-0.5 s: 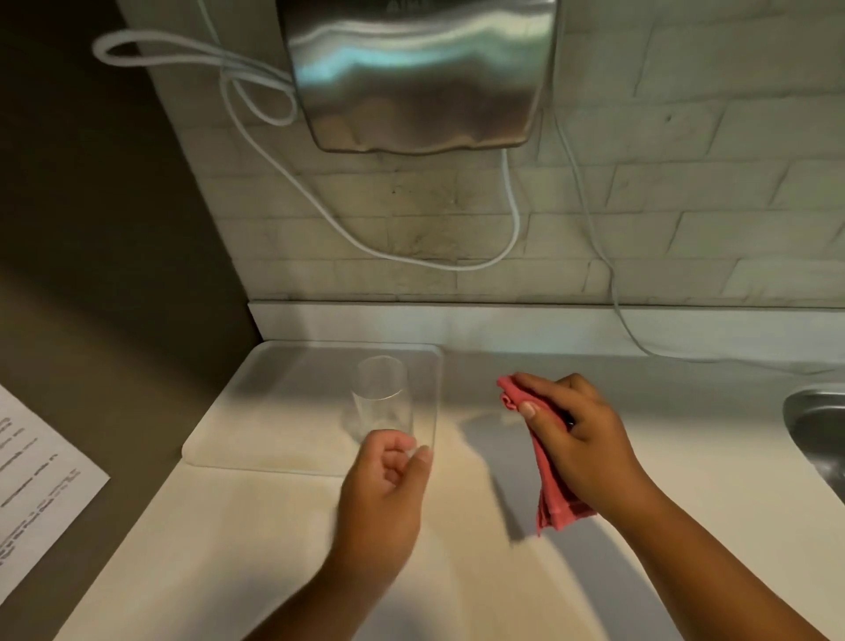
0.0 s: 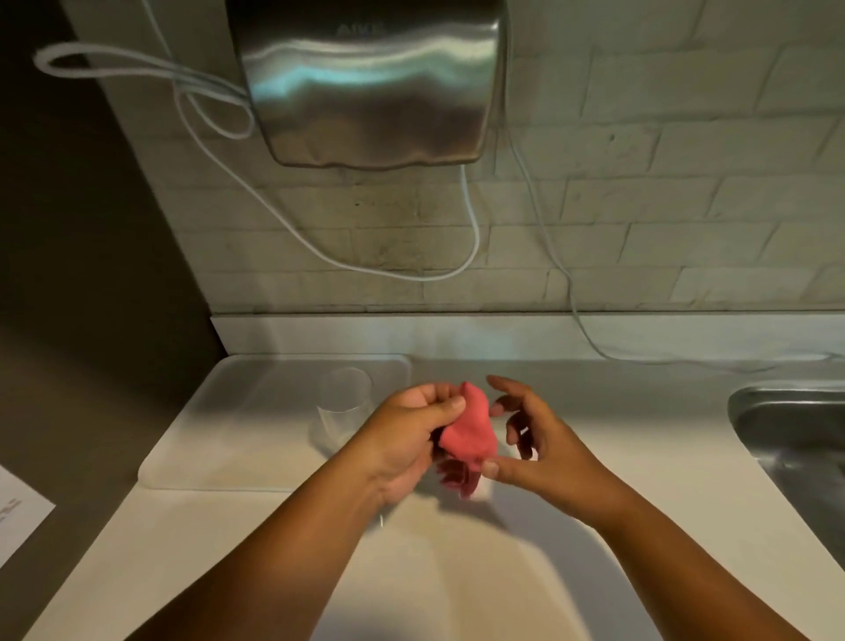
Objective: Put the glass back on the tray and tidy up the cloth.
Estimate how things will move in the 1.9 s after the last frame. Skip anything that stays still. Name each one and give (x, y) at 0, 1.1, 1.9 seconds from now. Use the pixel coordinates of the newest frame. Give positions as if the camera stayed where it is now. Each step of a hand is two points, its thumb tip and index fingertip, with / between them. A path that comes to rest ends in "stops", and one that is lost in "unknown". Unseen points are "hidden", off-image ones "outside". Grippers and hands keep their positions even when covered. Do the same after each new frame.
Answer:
red cloth: (466, 436) (472, 393) (467, 395)
left hand: (460, 402)/(470, 401) (428, 384)/(423, 366) (461, 428)/(448, 387)
right hand: (481, 463)/(487, 386) (501, 384)/(490, 374) (469, 426)/(471, 391)

